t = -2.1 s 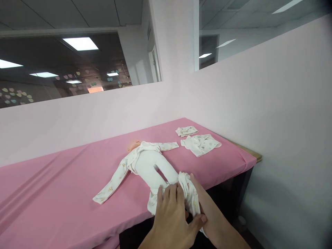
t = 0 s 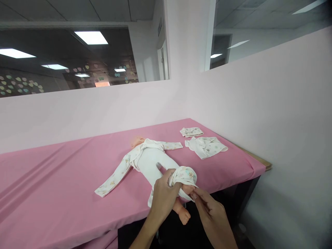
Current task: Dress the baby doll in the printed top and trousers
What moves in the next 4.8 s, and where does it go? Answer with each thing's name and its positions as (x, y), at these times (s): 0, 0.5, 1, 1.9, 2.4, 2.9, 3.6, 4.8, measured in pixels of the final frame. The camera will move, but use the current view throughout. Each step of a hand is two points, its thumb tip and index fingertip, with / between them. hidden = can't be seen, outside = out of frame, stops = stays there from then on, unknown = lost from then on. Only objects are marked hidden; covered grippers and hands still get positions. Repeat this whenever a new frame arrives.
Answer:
printed trousers: (182, 178) (183, 182) (177, 189) (168, 186) (166, 183) (166, 184) (155, 181) (154, 184)
left hand: (177, 183)/(181, 175) (180, 192)/(182, 181) (168, 183)/(169, 186) (144, 173)/(144, 178) (136, 167)/(137, 169) (131, 155)/(137, 154) (132, 144)/(136, 142) unknown
right hand: (190, 197)/(186, 193) (194, 193)/(189, 186) (193, 177)/(189, 173) (169, 160)/(174, 165) (164, 158)/(165, 160) (174, 168)/(168, 167) (165, 164)/(165, 168) (143, 182)/(137, 178)

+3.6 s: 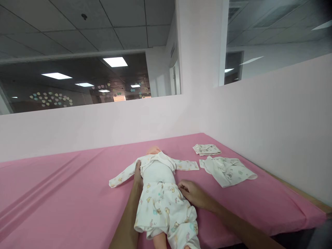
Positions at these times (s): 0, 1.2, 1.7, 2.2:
right hand: (178, 189)/(179, 194) (152, 209)/(146, 202) (147, 183)/(147, 187) (147, 177)/(147, 180)

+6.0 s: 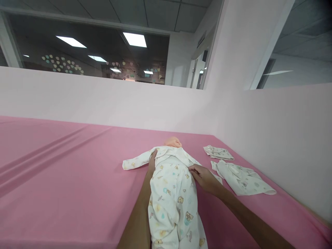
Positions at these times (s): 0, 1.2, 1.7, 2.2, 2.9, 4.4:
printed trousers: (174, 206) (180, 203) (179, 205) (177, 201) stops
right hand: (191, 171)/(189, 174) (191, 167)/(191, 171) (166, 166)/(166, 169) (166, 160)/(167, 162) (187, 162)/(186, 168) (167, 151)/(166, 152)

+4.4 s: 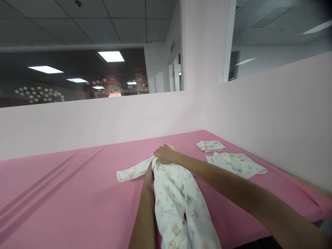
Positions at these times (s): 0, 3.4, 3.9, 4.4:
printed trousers: (180, 206) (186, 203) (192, 213) (192, 213)
printed long-sleeved top: (162, 159) (162, 159) (170, 161) (170, 161)
left hand: (158, 161)/(161, 158) (161, 160)/(162, 158) (158, 165)/(161, 165) (159, 175)/(157, 172)
right hand: (161, 159)/(160, 161) (187, 164)/(188, 164) (199, 176)/(200, 180) (196, 187)/(197, 191)

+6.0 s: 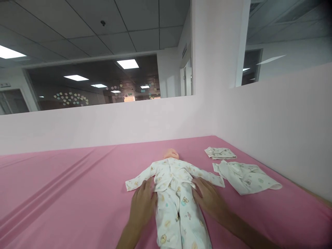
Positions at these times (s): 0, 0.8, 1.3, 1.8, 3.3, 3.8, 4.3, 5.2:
left hand: (151, 194)/(156, 185) (170, 193)/(176, 199) (163, 164)/(168, 167) (169, 159)/(171, 159) (170, 168)/(173, 163) (168, 166)/(170, 169) (156, 161)/(159, 165) (169, 177)/(172, 176)
right hand: (195, 189)/(192, 189) (181, 188)/(175, 192) unknown

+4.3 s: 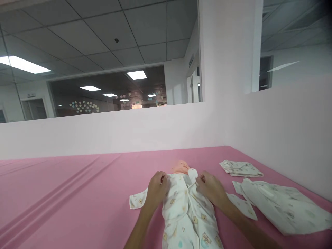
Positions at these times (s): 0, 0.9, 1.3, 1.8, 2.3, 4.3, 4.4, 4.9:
printed long-sleeved top: (183, 186) (184, 185) (181, 185) (182, 187) (187, 182) (196, 190) (199, 190) (212, 193)
left hand: (166, 176)/(169, 182) (182, 199)/(186, 199) (170, 183)/(172, 188) (140, 186)/(141, 185) (154, 185)/(155, 184) (138, 188)/(140, 187) (135, 185)/(136, 183) (204, 182)/(205, 183)
right hand: (199, 178)/(201, 183) (193, 193)/(197, 197) (193, 191)/(198, 193) (236, 188)/(239, 191) (163, 194)/(161, 188) (156, 192)/(153, 186) (192, 177)/(190, 180) (239, 195)/(246, 202)

